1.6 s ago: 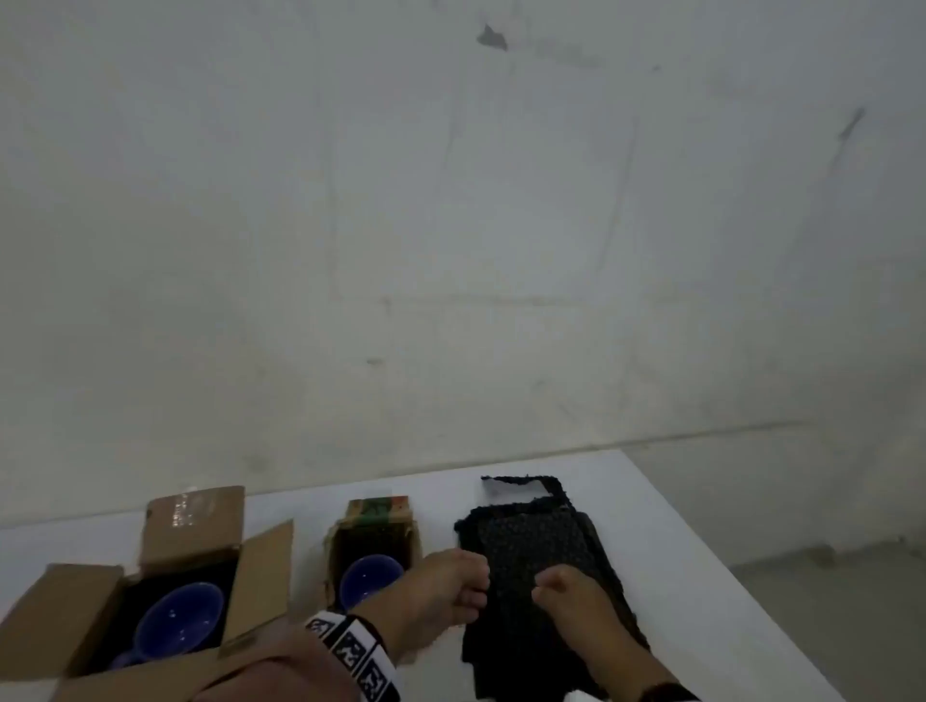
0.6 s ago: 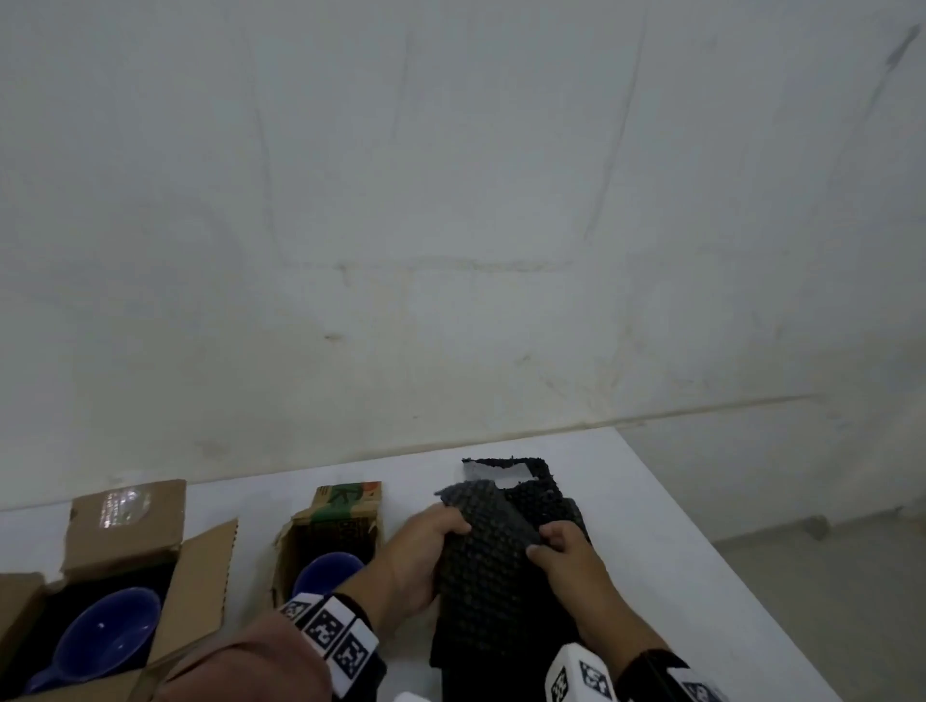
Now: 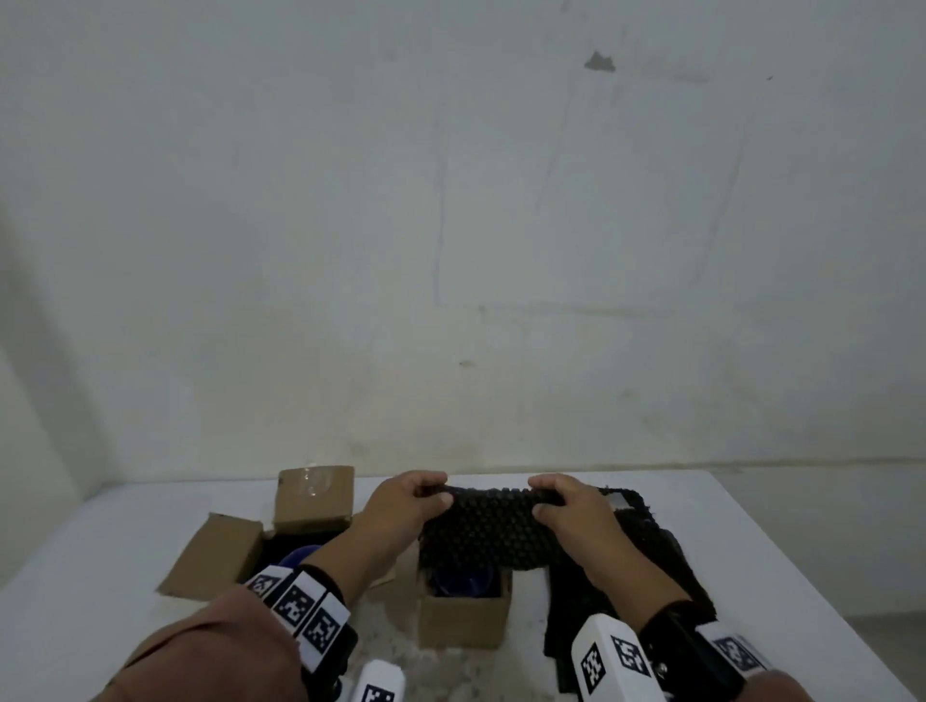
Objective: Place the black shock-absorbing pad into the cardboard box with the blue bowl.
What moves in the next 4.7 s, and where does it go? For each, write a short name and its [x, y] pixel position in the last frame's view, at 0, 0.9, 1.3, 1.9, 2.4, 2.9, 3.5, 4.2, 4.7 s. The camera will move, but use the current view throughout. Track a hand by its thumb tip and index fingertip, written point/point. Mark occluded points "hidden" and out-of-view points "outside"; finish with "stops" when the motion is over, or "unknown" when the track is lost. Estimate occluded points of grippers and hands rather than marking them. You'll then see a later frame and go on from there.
small black bubble pad: [489, 527] [432, 495] [447, 527] [468, 577] [469, 596] hidden hidden hidden hidden
large black bubble pad: [644, 550] [644, 550] [644, 550] [644, 550] [644, 550] [644, 550] [644, 550] [620, 598] [598, 579]
left hand: [448, 495]/[449, 474] [401, 496]/[414, 488] [418, 513]/[420, 479] [452, 568]/[454, 567] [440, 582]/[459, 582] [434, 580]/[449, 588] [489, 544]/[505, 549] [606, 588]/[596, 591] [575, 539]/[587, 505]
right hand: [534, 507]/[524, 483] [445, 500]/[434, 484] [464, 512]/[449, 475] [481, 562]/[476, 562] [495, 579]/[476, 591] [499, 582]/[484, 601] [547, 544]/[531, 543] [627, 631]/[630, 594] [650, 566]/[660, 570]

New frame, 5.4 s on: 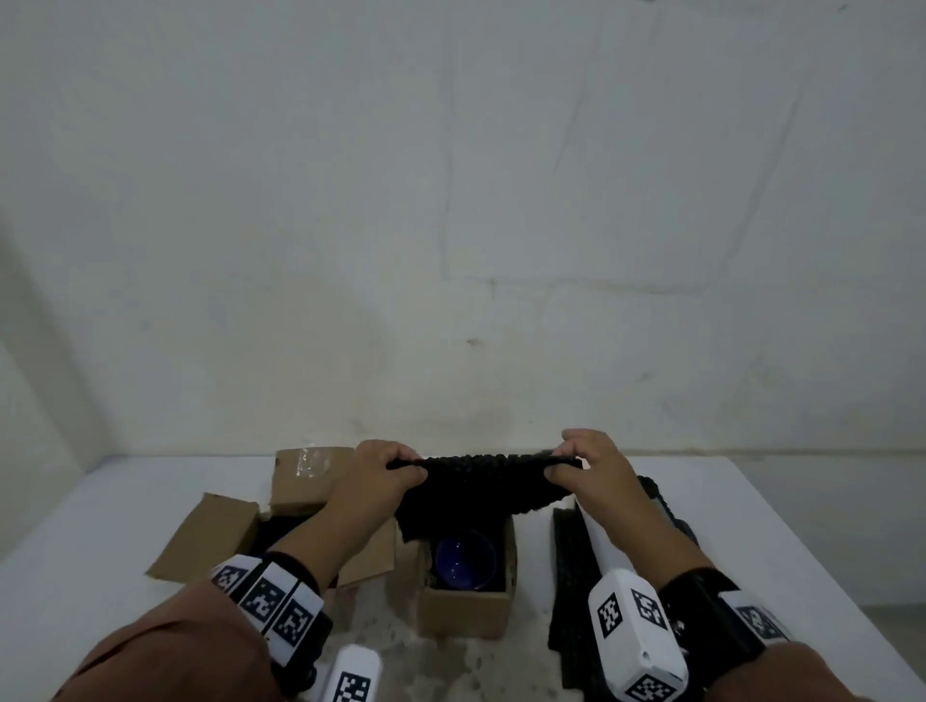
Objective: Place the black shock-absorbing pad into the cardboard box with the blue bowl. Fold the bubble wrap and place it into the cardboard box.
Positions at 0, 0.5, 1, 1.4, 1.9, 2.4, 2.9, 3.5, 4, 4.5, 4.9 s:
large black bubble pad: [482, 489] [466, 461] [462, 494] [468, 520] [477, 501] [468, 511] [468, 518] [469, 520] [453, 521] stops
clear bubble wrap sheet: [608, 550] [608, 550] [608, 550] [608, 550] [608, 550] [608, 550] [608, 550] [608, 550] [608, 550] [674, 571] [675, 572]
left hand: [427, 466]/[419, 472] [409, 462]/[413, 458] [411, 482]/[428, 464] [411, 510]/[433, 459] [426, 480]/[439, 492] [441, 518]/[442, 518] [436, 522]/[437, 512] [436, 544]/[440, 532] [535, 523]/[549, 510] [638, 594]/[631, 603] [600, 560]/[593, 552]
right hand: [544, 469]/[551, 465] [535, 427]/[511, 443] [488, 496]/[477, 473] [496, 493]/[492, 455] [528, 488]/[502, 481] [497, 534]/[498, 538] [499, 528]/[477, 517] [489, 534]/[485, 535] [614, 565]/[600, 557] outside/[645, 679] [653, 587]/[661, 574]

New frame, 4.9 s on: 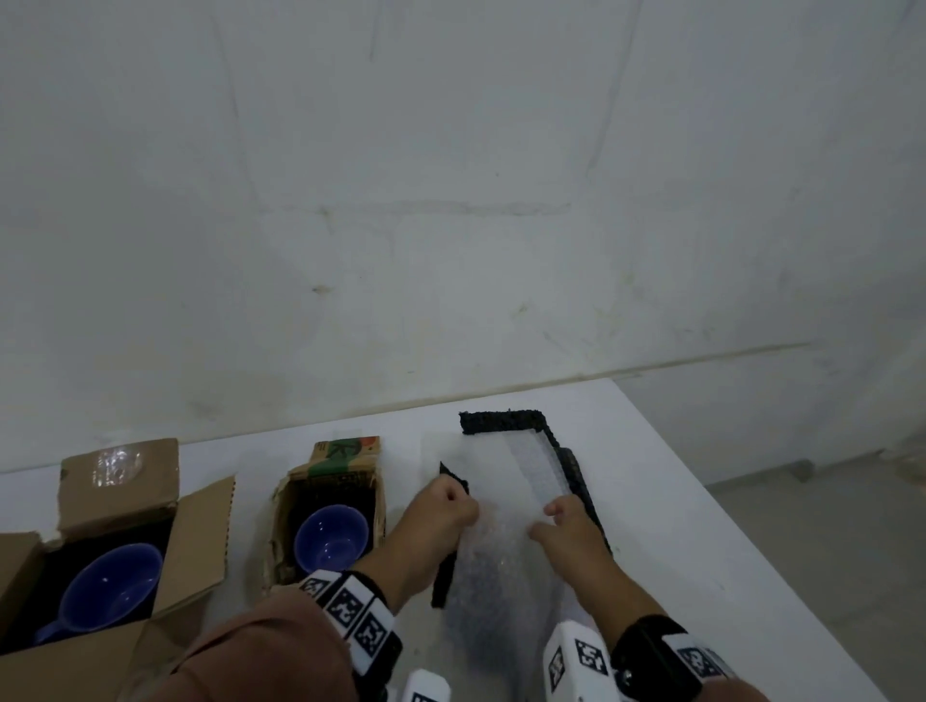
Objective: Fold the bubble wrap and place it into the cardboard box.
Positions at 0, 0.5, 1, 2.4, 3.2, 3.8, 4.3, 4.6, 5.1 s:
clear bubble wrap sheet: [506, 543] [382, 480] [287, 468] [311, 524] [320, 528] [330, 531] stops
clear bubble wrap sheet: [538, 463] [538, 463] [538, 463] [538, 463] [538, 463] [538, 463] [538, 463] [532, 534] [480, 545]
left hand: [474, 513]/[463, 508] [373, 432]/[368, 438] [314, 456]/[320, 438] [287, 512]/[303, 479] [289, 556]/[301, 506] [295, 539]/[318, 496] [504, 561]/[505, 565] [512, 555]/[509, 560] [462, 481]/[463, 481]
right hand: [530, 525]/[539, 510] [465, 424]/[461, 428] [375, 423]/[364, 387] [372, 496]/[351, 477] [367, 548]/[359, 488] [377, 492]/[365, 461] [534, 576]/[531, 570] [525, 576]/[530, 584] [513, 515]/[535, 473]

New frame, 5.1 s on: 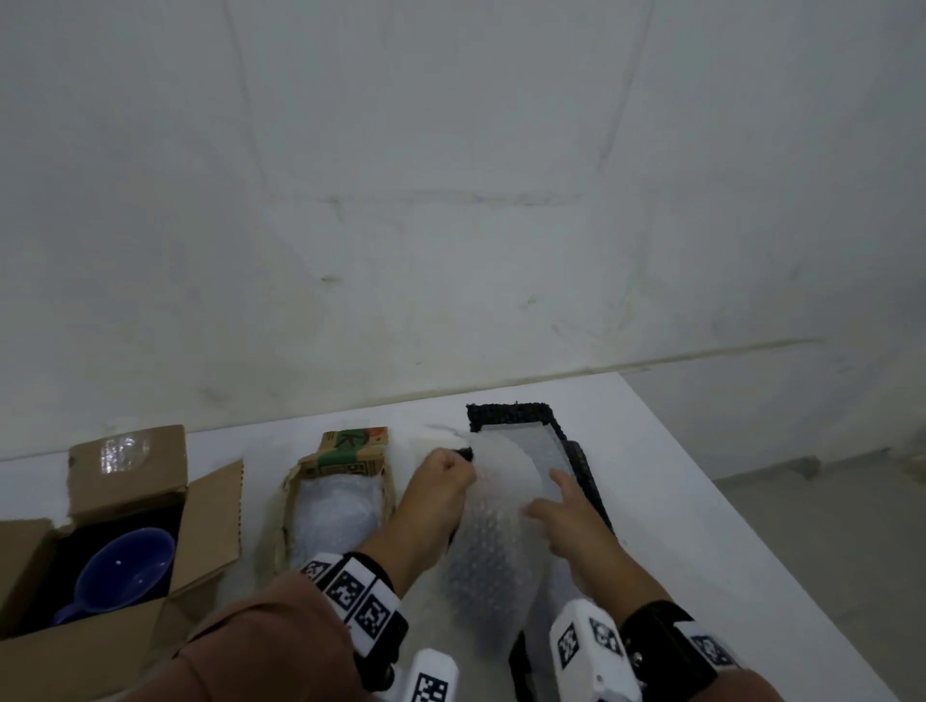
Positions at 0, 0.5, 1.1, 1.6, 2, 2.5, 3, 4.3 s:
clear bubble wrap sheet: [489, 536] [377, 429] [288, 421] [307, 522] [329, 515] stops
clear bubble wrap sheet: [535, 456] [535, 456] [535, 456] [535, 456] [535, 456] [535, 456] [535, 456] [541, 525]
left hand: [471, 472]/[472, 472] [365, 409]/[359, 397] [288, 450]/[293, 423] [285, 485]/[303, 463] [299, 503]/[316, 465] [293, 544]/[310, 496] [299, 537]/[314, 484] [524, 545]/[516, 538]
right hand: [522, 506]/[543, 465] [421, 401]/[423, 401] [352, 451]/[343, 426] [352, 458]/[355, 458] [370, 480]/[353, 454] [369, 543]/[364, 459] [372, 545]/[361, 475] [533, 562]/[542, 573]

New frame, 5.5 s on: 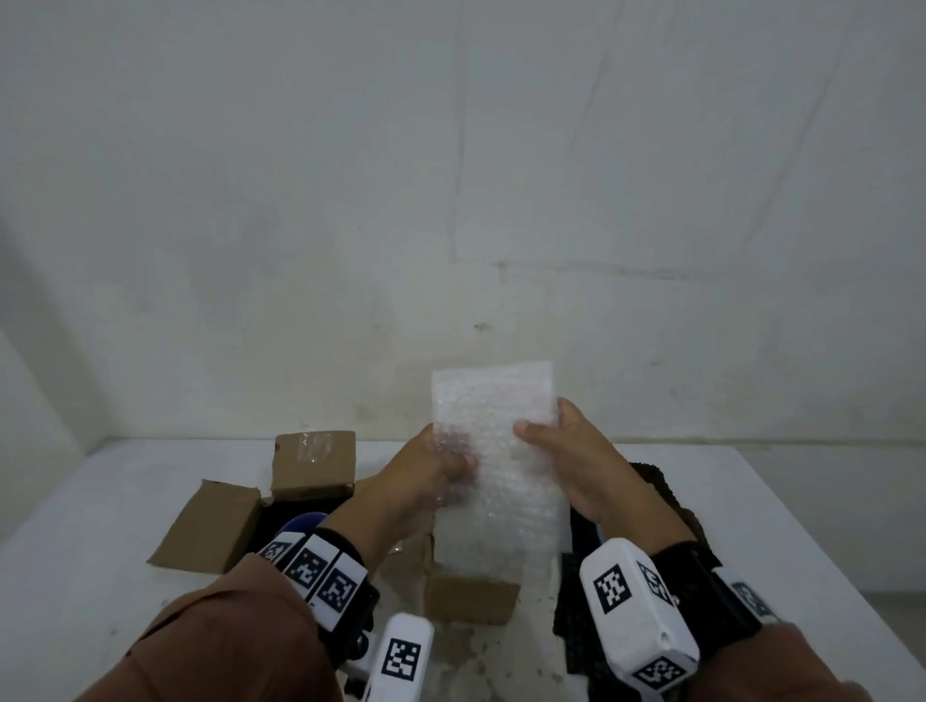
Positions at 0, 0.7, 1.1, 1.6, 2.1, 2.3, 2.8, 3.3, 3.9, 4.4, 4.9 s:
clear bubble wrap sheet: [496, 466] [480, 529] [484, 530] [478, 527] [474, 530] [472, 531] [479, 542] stops
clear bubble wrap sheet: hidden [627, 510] [627, 510] [627, 510] [627, 510] [627, 510] [627, 510] [627, 510] [654, 575] [520, 482] [456, 461]
left hand: [479, 467]/[488, 440] [444, 492]/[445, 471] [461, 522]/[457, 492] [442, 552]/[440, 512] [435, 553]/[447, 499] [437, 554]/[453, 496] [446, 516]/[460, 498] [629, 603]/[628, 603] [615, 527]/[612, 497] [488, 450]/[476, 417] [429, 471]/[442, 447]
right hand: [510, 426]/[520, 403] [521, 491]/[511, 489] [523, 511]/[499, 495] [508, 547]/[504, 507] [507, 564]/[499, 503] [511, 557]/[496, 501] [543, 520]/[531, 488] [662, 623]/[656, 628] [648, 548]/[665, 509] [536, 432]/[545, 432] [493, 479]/[484, 463]

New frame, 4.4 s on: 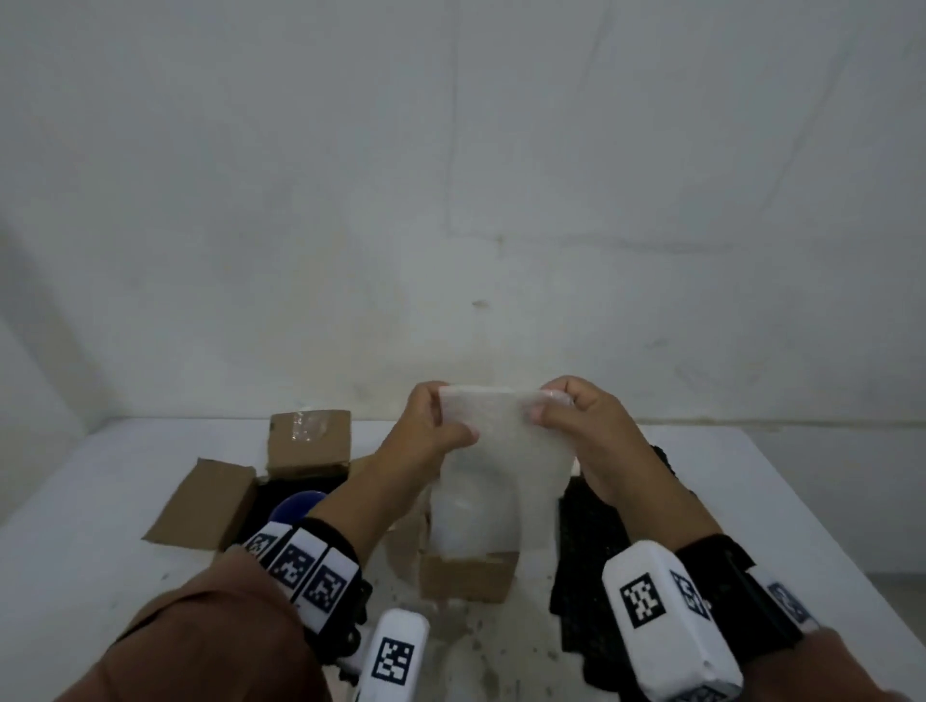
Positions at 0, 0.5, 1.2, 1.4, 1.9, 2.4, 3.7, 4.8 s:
clear bubble wrap sheet: [502, 463] [444, 441] [463, 507] [464, 504] [465, 508] [468, 509] [465, 511] [480, 508]
left hand: [479, 430]/[467, 396] [420, 451]/[433, 427] [424, 482]/[442, 468] [427, 490]/[437, 477] [429, 525]/[443, 479] [427, 527]/[442, 473] [437, 532]/[450, 475] [459, 516]/[447, 456]
right hand: [528, 411]/[537, 411] [485, 459]/[476, 443] [510, 482]/[490, 473] [501, 479]/[486, 464] [499, 536]/[491, 478] [503, 546]/[486, 462] [500, 526]/[483, 461] [496, 460]/[496, 444]

